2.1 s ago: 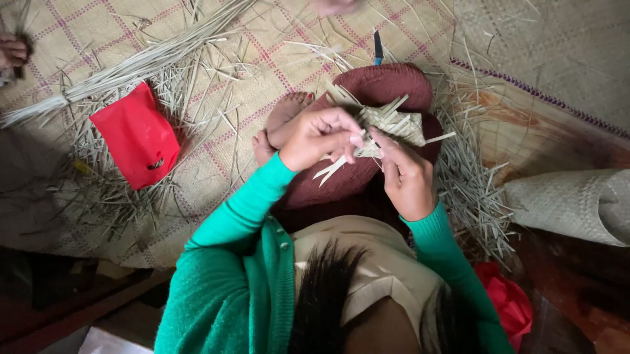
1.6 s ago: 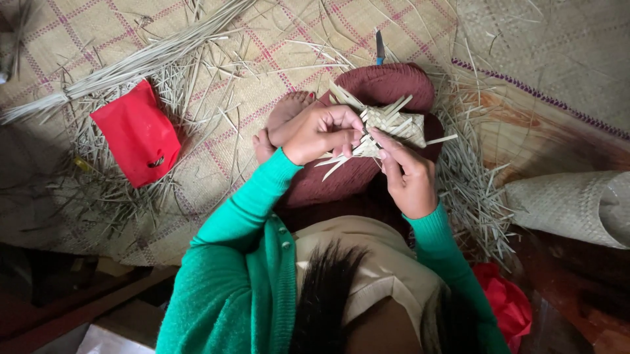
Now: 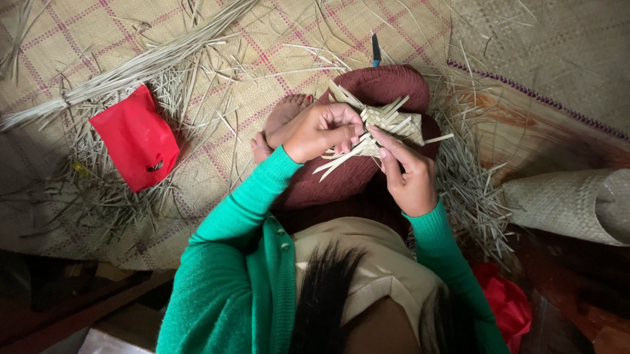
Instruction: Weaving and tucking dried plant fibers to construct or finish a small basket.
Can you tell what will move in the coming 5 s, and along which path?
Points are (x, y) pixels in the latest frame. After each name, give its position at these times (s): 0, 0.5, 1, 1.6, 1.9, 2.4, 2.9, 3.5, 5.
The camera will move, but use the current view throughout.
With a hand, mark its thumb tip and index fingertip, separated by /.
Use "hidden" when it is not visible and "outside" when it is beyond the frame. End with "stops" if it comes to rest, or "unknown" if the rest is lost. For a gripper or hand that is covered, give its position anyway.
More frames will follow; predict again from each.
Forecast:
small unfinished woven straw basket: (385, 128) (386, 128) (385, 129) (376, 133) (354, 142) (349, 141) (344, 142) (352, 141) (354, 138)
left hand: (357, 134)/(358, 134) (358, 132)/(361, 130) (358, 132)/(361, 129) (357, 137)/(351, 134) (333, 143)/(333, 142) (333, 147)/(324, 123) (333, 150)/(320, 121) (339, 153)/(321, 117) (338, 137)/(327, 120)
right hand: (384, 149)/(370, 131) (384, 148)/(371, 130) (383, 151)/(370, 131) (367, 156)/(354, 137) (351, 164)/(348, 153) (343, 166)/(343, 161) (347, 169)/(337, 160) (357, 169)/(344, 157) (375, 183)/(356, 161)

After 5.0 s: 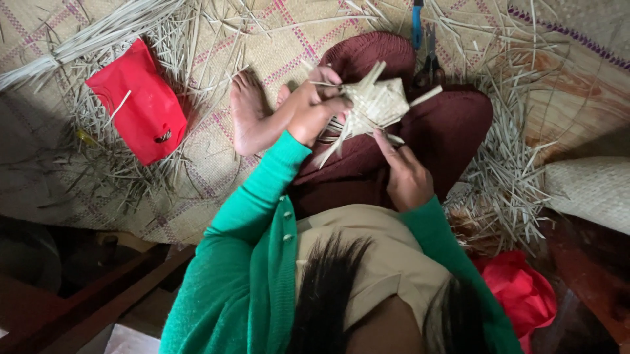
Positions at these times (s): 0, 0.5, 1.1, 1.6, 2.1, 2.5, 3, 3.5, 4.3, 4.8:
small unfinished woven straw basket: (372, 104) (372, 108) (378, 110) (386, 109) (380, 114) (383, 116) (381, 116) (374, 116) stops
left hand: (353, 103)/(342, 82) (360, 111)/(342, 78) (366, 117)/(337, 64) (375, 127)/(365, 79) (372, 129)/(360, 77) (372, 129)/(366, 81) (364, 122)/(357, 84) (362, 123)/(352, 89) (358, 121)/(368, 83) (326, 106)/(350, 64)
right hand: (393, 158)/(373, 133) (412, 164)/(406, 129) (402, 159)/(377, 128) (403, 152)/(380, 126) (400, 151)/(378, 128) (402, 156)/(377, 130) (393, 146)/(374, 132) (384, 142)/(369, 129) (390, 142)/(373, 130) (385, 142)/(380, 131)

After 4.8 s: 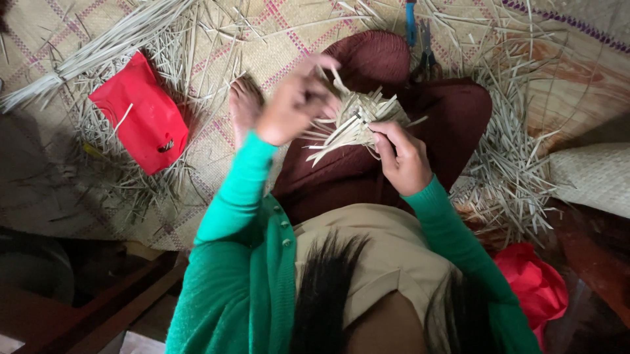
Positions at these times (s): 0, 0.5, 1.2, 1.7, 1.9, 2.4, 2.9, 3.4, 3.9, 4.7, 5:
left hand: (316, 107)/(335, 63) (344, 114)/(356, 111) (352, 130)/(356, 128) (346, 123)/(347, 122) (345, 123)/(349, 123) (345, 124)/(349, 122) (347, 122)/(348, 117) (350, 117)/(339, 110) (349, 121)/(343, 116) (351, 112)/(342, 118) (350, 111)/(344, 116)
right hand: (376, 139)/(371, 127) (369, 138)/(363, 129) (372, 135)/(368, 127) (372, 138)/(365, 130) (374, 136)/(367, 128) (373, 136)/(366, 128) (373, 136)/(365, 126) (362, 142)/(358, 132) (370, 138)/(365, 130) (373, 144)/(352, 120) (378, 149)/(357, 124)

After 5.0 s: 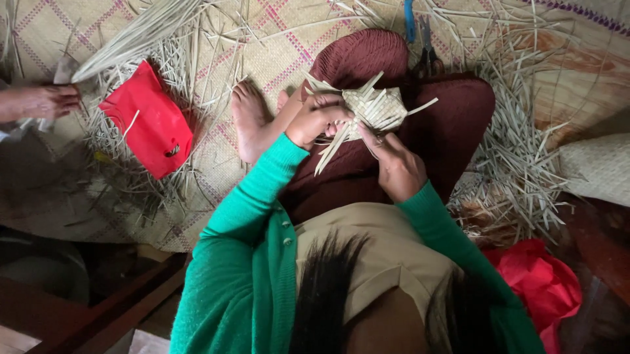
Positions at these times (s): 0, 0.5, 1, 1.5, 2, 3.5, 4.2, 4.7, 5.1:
left hand: (351, 115)/(345, 119) (338, 104)/(338, 106) (346, 109)/(347, 116) (349, 125)/(343, 121) (353, 123)/(349, 129) (343, 138)/(335, 139) (345, 115)/(341, 122) (346, 129)/(345, 124) (341, 131)/(347, 127)
right hand: (380, 151)/(357, 127) (401, 159)/(374, 132) (404, 147)/(379, 129) (383, 144)/(359, 127) (382, 148)/(359, 134) (375, 140)/(357, 135) (375, 137)/(361, 132) (378, 137)/(362, 129) (384, 140)/(360, 131)

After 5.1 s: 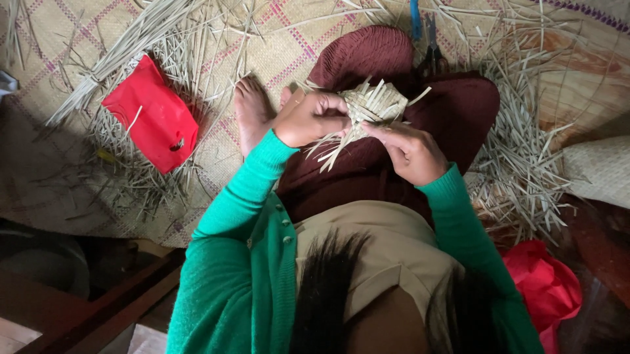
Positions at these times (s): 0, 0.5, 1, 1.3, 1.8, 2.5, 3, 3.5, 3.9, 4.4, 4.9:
left hand: (343, 127)/(350, 123) (348, 122)/(353, 120) (348, 123)/(350, 120) (346, 117)/(351, 114) (293, 87)/(307, 87) (347, 110)/(356, 94) (349, 116)/(354, 117) (339, 119)/(343, 116) (347, 117)/(349, 115) (354, 116)/(354, 111) (354, 116)/(354, 111)
right hand: (387, 136)/(363, 126) (389, 134)/(368, 125) (379, 133)/(368, 126) (376, 131)/(371, 116) (377, 130)/(368, 106) (380, 129)/(374, 102) (377, 132)/(371, 110) stops

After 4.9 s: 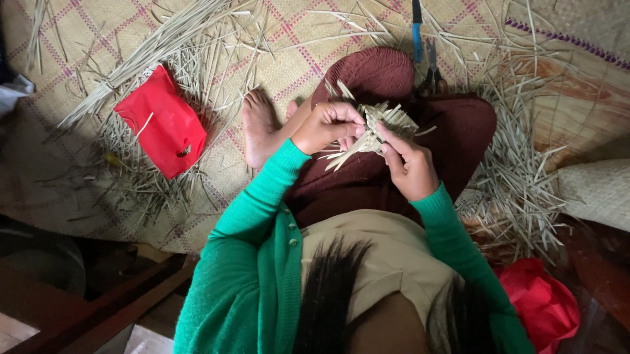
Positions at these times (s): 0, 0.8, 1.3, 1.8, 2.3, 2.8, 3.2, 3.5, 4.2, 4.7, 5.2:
small unfinished woven straw basket: (379, 128) (379, 129) (362, 158) (378, 133) (370, 130) (364, 126) (364, 124) (366, 124) (364, 117) stops
left hand: (359, 132)/(359, 127) (358, 129)/(361, 126) (360, 159)/(358, 154) (353, 140)/(346, 129) (344, 129)/(344, 134) (346, 131)/(338, 134) (346, 124)/(342, 130) (354, 128)/(344, 137) (354, 122)/(345, 132) (353, 122)/(350, 129) (354, 122)/(353, 128)
right hand: (384, 147)/(377, 124) (386, 151)/(377, 125) (373, 172)/(364, 157) (376, 155)/(373, 148) (372, 153)/(363, 144) (378, 155)/(359, 141) (379, 152)/(357, 136) (375, 151)/(357, 134) (374, 147)/(363, 132) (378, 151)/(366, 132) (381, 149)/(371, 132)

